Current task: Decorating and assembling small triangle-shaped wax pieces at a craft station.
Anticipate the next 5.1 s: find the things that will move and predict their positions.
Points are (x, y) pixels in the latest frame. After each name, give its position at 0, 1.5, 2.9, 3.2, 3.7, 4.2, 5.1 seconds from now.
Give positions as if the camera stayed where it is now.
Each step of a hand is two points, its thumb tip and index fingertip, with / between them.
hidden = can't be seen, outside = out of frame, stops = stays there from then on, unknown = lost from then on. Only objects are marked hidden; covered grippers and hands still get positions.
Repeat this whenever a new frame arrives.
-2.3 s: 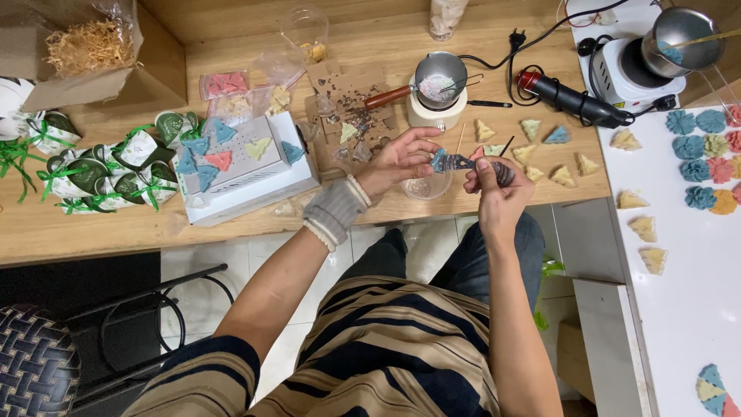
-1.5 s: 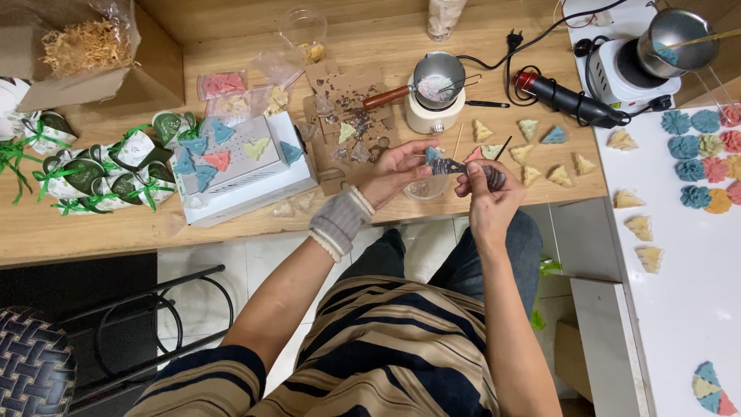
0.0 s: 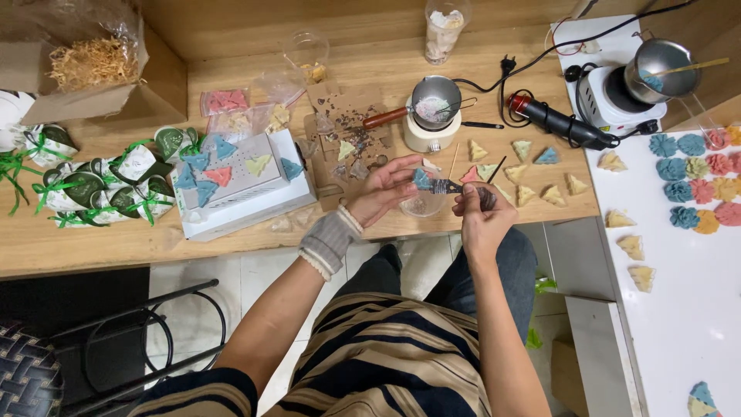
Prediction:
left hand: (413, 189)/(422, 158) (416, 184)/(430, 175) (411, 175)/(424, 176) (412, 175)/(425, 176) (419, 183)/(432, 176) (418, 183)/(429, 174) (417, 179)/(427, 171)

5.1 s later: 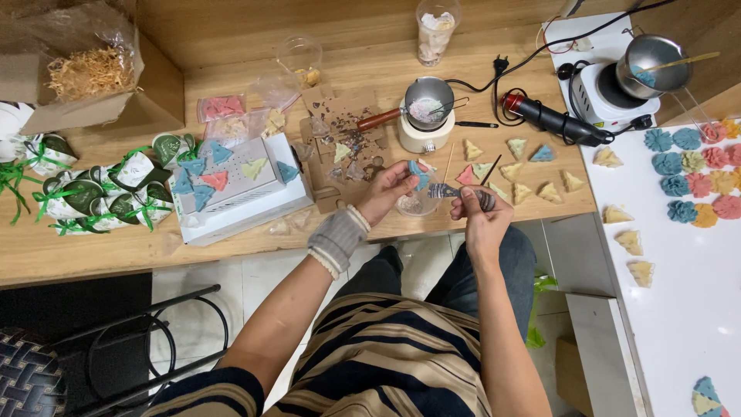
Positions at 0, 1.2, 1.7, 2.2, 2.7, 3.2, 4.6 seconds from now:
blue triangle wax piece: (418, 175) (414, 188) (411, 184) (413, 184) (425, 188) (424, 188) (422, 180)
metal fork: (454, 192) (455, 190) (456, 189) (461, 188) (454, 210) (451, 220) (496, 207)
left hand: (416, 177)/(425, 169) (421, 200)/(423, 175) (419, 198)/(424, 171) (421, 197)/(422, 174) (429, 195)/(428, 170) (426, 194)/(425, 169) (428, 188)/(426, 164)
right hand: (467, 188)/(462, 189) (460, 184)/(459, 188) (462, 184)/(460, 185) (470, 185)/(467, 186) (462, 207)/(458, 207) (459, 219)/(454, 222) (508, 208)/(499, 209)

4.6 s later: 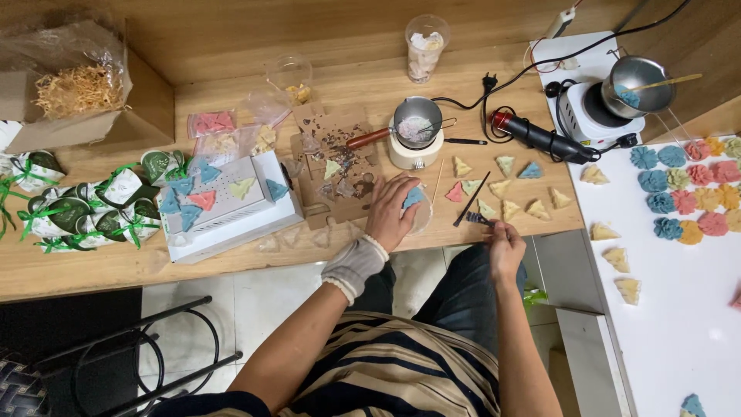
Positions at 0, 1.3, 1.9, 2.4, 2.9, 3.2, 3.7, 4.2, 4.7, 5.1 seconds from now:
metal fork: (487, 221) (448, 170) stops
thin black paintbrush: (471, 199) (471, 199) (473, 191) (505, 230) (459, 266) (470, 271) (455, 285) (472, 265) stops
left hand: (418, 204)/(416, 180) (412, 212)/(412, 178) (410, 210)/(406, 184) (413, 215)/(420, 188) (409, 213)/(411, 188) (411, 209)/(411, 184) (412, 210)/(412, 185) (407, 211)/(414, 189) (406, 211)/(422, 190) (408, 209)/(421, 196)
right hand: (500, 222)/(491, 223) (459, 185)/(456, 174) (461, 197)/(476, 204) (483, 205)/(479, 202) (448, 198)/(448, 200) (452, 206)/(452, 206) (436, 200)/(436, 199) (449, 200)/(450, 205) (455, 194)/(453, 200) (456, 194)/(455, 200)

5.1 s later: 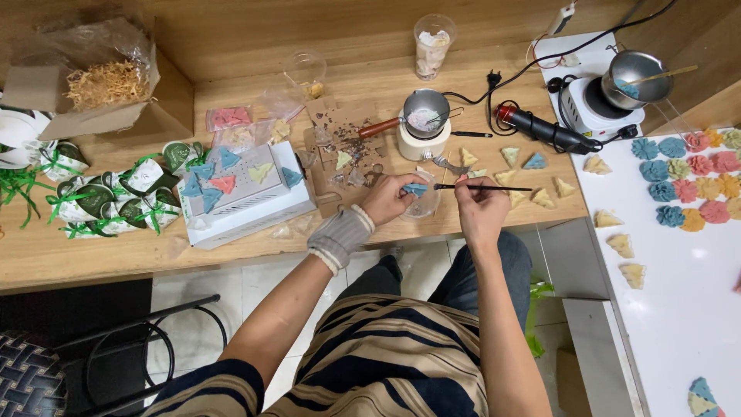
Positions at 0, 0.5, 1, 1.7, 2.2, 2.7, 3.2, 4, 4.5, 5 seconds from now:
blue triangle wax piece: (415, 189) (418, 190) (417, 191) (416, 187) (418, 181) (420, 183) (419, 189) (423, 172) (361, 179) (365, 188)
thin black paintbrush: (483, 188) (465, 182) (469, 187) (473, 189) (474, 191) (465, 193) (466, 201) (473, 192) (503, 214) (488, 223)
left hand: (414, 197)/(427, 184) (417, 197)/(415, 181) (413, 197)/(415, 184) (411, 195)/(414, 182) (425, 198)/(429, 175) (424, 201)/(427, 178) (427, 203)/(420, 180) (409, 174)/(427, 167) (359, 181)/(361, 173) (368, 195)/(358, 186)
right hand: (461, 180)/(459, 186) (447, 178)/(444, 182) (449, 186)/(448, 189) (455, 189)/(458, 190) (453, 190)/(449, 183) (453, 190)/(447, 185) (449, 195)/(447, 194) (453, 192)/(456, 173) (480, 213)/(485, 196) (480, 228)/(480, 213)

